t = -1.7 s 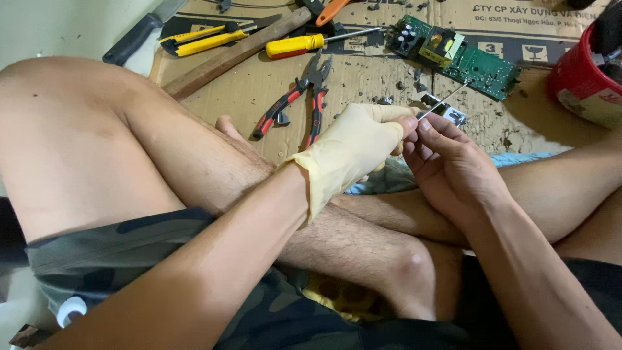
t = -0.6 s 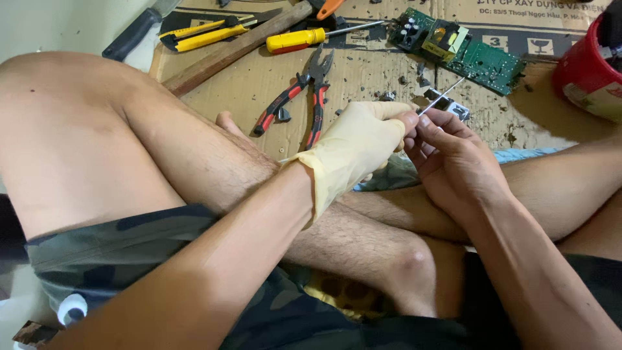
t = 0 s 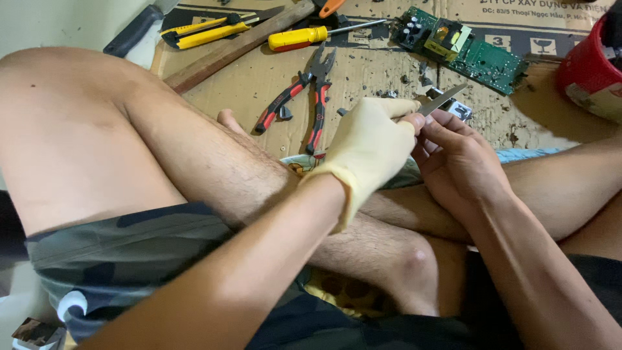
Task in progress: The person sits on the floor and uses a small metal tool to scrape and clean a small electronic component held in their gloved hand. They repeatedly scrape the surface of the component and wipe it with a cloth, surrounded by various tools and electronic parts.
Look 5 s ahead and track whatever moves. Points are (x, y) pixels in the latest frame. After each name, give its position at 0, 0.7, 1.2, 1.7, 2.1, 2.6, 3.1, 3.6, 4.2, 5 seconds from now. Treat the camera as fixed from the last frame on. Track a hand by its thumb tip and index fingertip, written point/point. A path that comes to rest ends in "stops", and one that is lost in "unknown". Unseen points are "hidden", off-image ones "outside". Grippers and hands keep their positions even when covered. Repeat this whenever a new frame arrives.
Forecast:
yellow-handled knife: (432, 104) (436, 107) (433, 102) (424, 95) (438, 101) (437, 99) (384, 77) (409, 89) (440, 104) (434, 102)
left hand: (411, 114)/(417, 110) (416, 115)/(420, 113) (413, 107)/(412, 104) (414, 101)/(407, 98) (420, 112)/(415, 102) (421, 113)/(420, 106) (416, 104)/(391, 106) (411, 119)/(418, 115) (419, 108)/(423, 104) (421, 119)/(431, 132)
right hand: (423, 115)/(426, 111) (425, 114)/(428, 114) (427, 115)/(427, 112) (428, 113)/(426, 115) (434, 109)/(428, 116) (429, 113)/(424, 116) (435, 112)/(433, 113) (423, 113)/(418, 112) (434, 115)/(434, 113) (427, 114)/(424, 114)

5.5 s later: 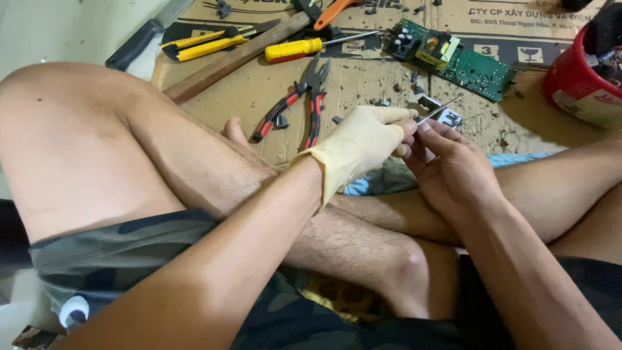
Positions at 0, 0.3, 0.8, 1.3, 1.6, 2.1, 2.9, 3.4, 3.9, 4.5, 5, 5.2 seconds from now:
yellow-handled knife: (430, 116) (429, 109) (428, 114) (407, 92) (391, 91) (375, 79) (304, 111) stops
silver metal heat sink with chips: (444, 115) (444, 115) (444, 115) (444, 115) (444, 115) (444, 115) (432, 132) (420, 124) (419, 123) (417, 133) stops
small yellow and black screwdriver: (338, 184) (338, 184) (338, 184) (338, 184) (338, 184) (338, 184) (358, 135) (371, 143) (373, 143) (370, 152) (369, 139) (374, 138)
left hand: (409, 126)/(423, 124) (414, 121)/(422, 119) (410, 118)/(412, 106) (417, 100)/(404, 121) (397, 106)/(397, 116) (377, 98)/(373, 115) (348, 149)/(342, 147) (359, 147)/(357, 158) (361, 151)/(362, 163) (357, 152)/(359, 166) (362, 141)/(360, 157) (364, 141)/(362, 159)
right hand: (422, 124)/(420, 123) (424, 124)/(420, 121) (427, 121)/(424, 117) (416, 127)/(422, 118) (421, 125)/(423, 121) (580, 40)/(577, 42) (434, 135)/(433, 128) (466, 118)/(452, 98) (424, 140)/(437, 119) (410, 145)/(430, 121) (402, 145)/(432, 122) (402, 148)/(431, 126)

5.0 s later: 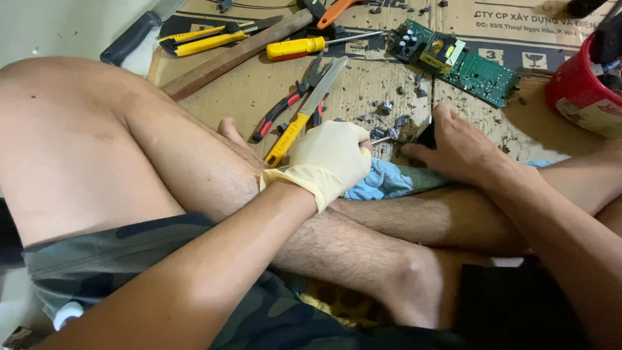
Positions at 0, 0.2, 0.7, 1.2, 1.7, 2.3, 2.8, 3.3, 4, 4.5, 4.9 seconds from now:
small yellow and black screwdriver: (374, 142) (378, 141) (384, 144) (382, 144) (385, 141) (384, 141) (387, 139) (386, 152) (389, 142) (385, 145) (383, 148)
left hand: (366, 143)/(363, 159) (367, 142)/(364, 161) (374, 157)/(371, 163) (378, 158)/(374, 169) (375, 162)/(378, 173) (369, 153)/(371, 166) (376, 154)/(371, 158) (376, 162)/(372, 169) (370, 155)/(373, 161) (371, 155)/(373, 165) (358, 157)/(358, 168)
right hand: (404, 146)/(435, 124) (404, 149)/(434, 127) (398, 155)/(431, 131) (397, 142)/(428, 138) (402, 151)/(430, 136) (403, 150)/(432, 134) (407, 146)/(432, 135) (410, 148)/(415, 122) stops

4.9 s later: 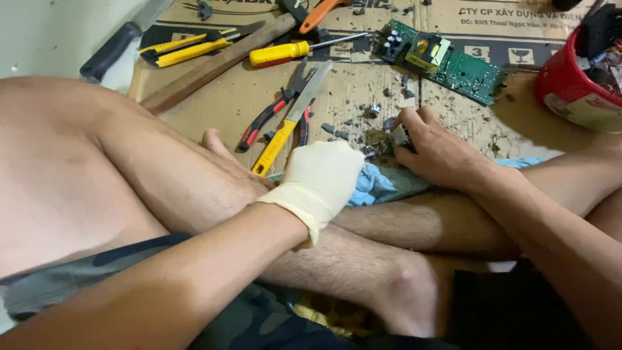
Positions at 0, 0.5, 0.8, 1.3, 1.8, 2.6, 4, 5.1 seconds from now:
left hand: (345, 164)/(346, 175) (348, 163)/(349, 177) (343, 159)/(345, 171) (349, 157)/(348, 170) (344, 154)/(344, 168) (347, 154)/(349, 167) (356, 156)/(371, 163) (370, 161)/(372, 171)
right hand: (395, 153)/(398, 128) (396, 153)/(399, 126) (393, 155)/(398, 127) (397, 153)/(401, 125) (396, 151)/(398, 126) (397, 151)/(398, 125) (403, 145)/(412, 137) (400, 148)/(407, 137)

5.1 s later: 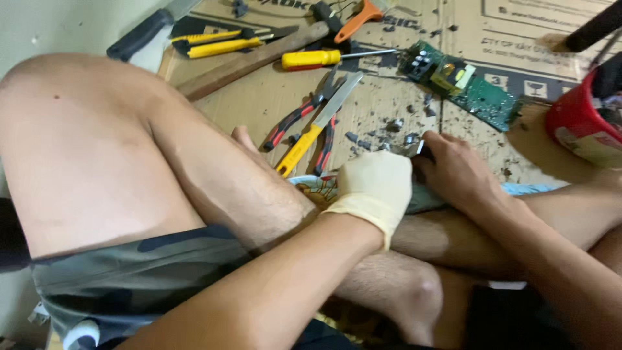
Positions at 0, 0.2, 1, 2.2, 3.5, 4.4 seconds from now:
silver metal heat sink with chips: (420, 149) (415, 151) (419, 164) (414, 165) (402, 128) (415, 150)
small yellow and black screwdriver: (405, 165) (408, 165) (396, 141) stops
left hand: (394, 171)/(394, 181) (393, 167)/(387, 178) (388, 166)/(396, 157) (393, 165)/(400, 172) (405, 139)/(390, 132) (402, 162)/(412, 136)
right hand: (420, 161)/(426, 151) (416, 162)/(417, 137) (408, 176)/(414, 152) (413, 178)/(403, 153) (415, 145)/(410, 139) (414, 166)/(417, 172)

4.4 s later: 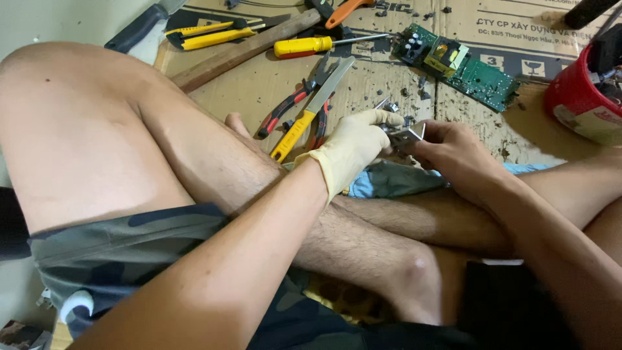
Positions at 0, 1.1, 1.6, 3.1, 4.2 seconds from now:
silver metal heat sink with chips: (405, 134) (391, 157) (397, 163) (395, 123) (403, 127)
small yellow and black screwdriver: (378, 105) (378, 105) (378, 105) (378, 105) (372, 138)
left hand: (393, 147)/(403, 121) (413, 138)/(408, 137) (428, 153)/(413, 158) (401, 123)/(392, 113) (369, 138)/(365, 150)
right hand: (404, 149)/(407, 154) (404, 146)/(400, 137) (403, 134)/(403, 141) (406, 127)/(396, 137) (397, 135)/(409, 136)

